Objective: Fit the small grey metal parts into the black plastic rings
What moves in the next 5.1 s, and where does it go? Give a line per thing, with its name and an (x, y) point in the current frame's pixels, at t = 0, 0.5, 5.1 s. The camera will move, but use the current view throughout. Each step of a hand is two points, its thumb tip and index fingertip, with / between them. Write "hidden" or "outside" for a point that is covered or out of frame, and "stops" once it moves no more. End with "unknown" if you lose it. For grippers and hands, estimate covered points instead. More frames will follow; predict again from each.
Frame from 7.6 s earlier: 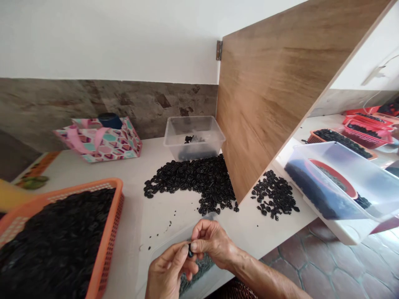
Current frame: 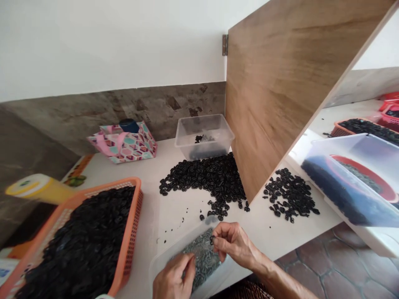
black plastic ring: (212, 240) (222, 229) hidden
left hand: (189, 254)/(194, 254) (214, 207)/(213, 203) (208, 249)/(210, 245)
right hand: (210, 239)/(213, 243) (222, 228)/(223, 234) (209, 253)/(215, 257)

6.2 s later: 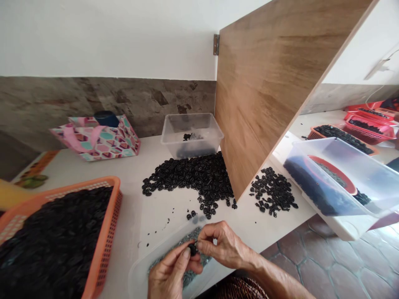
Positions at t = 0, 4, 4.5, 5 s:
right hand: (196, 246)/(200, 256) (208, 197)/(206, 201) (201, 201)/(202, 201) (199, 200)/(199, 197)

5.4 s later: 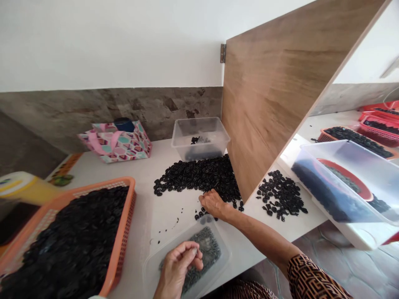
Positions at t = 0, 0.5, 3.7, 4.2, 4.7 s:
right hand: (207, 201)/(203, 201) (210, 199)/(205, 202) (201, 253)/(201, 263) (198, 251)/(199, 260) (202, 252)/(205, 261)

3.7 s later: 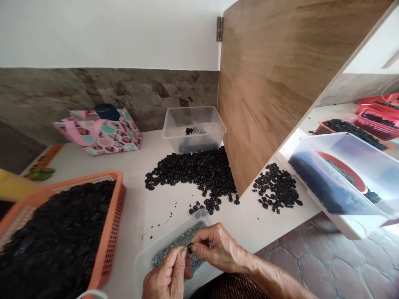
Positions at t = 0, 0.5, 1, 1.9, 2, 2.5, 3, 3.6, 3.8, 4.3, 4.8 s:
black plastic ring: (190, 248) (190, 244) (191, 246) (208, 226) (209, 225) (213, 212) (195, 221) (195, 228) (194, 231) (192, 234) (190, 237)
black plastic ring: hidden hidden hidden hidden hidden (197, 183) (188, 233) (184, 240) (183, 239) (180, 243) (180, 244)
right hand: (194, 248)/(194, 258) (191, 246)/(192, 255) (195, 247)/(198, 256) (209, 227)/(211, 235) (210, 227)/(212, 234) (212, 211)/(214, 221) (197, 220)/(194, 230) (197, 227)/(193, 236) (195, 230)/(192, 240) (193, 233)/(193, 242) (188, 238)/(192, 246)

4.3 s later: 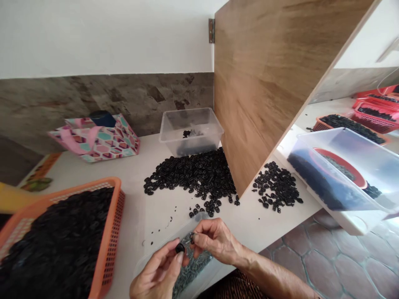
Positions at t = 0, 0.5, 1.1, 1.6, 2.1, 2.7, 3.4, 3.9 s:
black plastic ring: (180, 248) (181, 249) (185, 248) (187, 248) (190, 248) (191, 249) (197, 258) (199, 259)
left hand: (180, 250)/(175, 242) (181, 254)/(175, 242) (189, 253)/(182, 241) (191, 254)/(184, 242) (192, 257)/(189, 241) (189, 251)/(188, 240) (194, 260)/(197, 249) (198, 259)/(203, 249)
right hand: (192, 237)/(194, 246) (188, 242)/(193, 250) (189, 242)/(192, 250) (187, 247)/(193, 254) (191, 247)/(196, 256) (201, 241)/(188, 233) (200, 263)/(191, 250) (200, 263)/(192, 251)

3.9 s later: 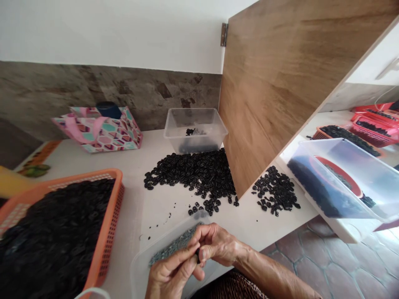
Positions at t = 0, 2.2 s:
black plastic ring: (198, 255) (204, 227)
left hand: (197, 255)/(202, 246) (187, 248)/(199, 248)
right hand: (200, 259)/(191, 248) (206, 228)/(199, 228)

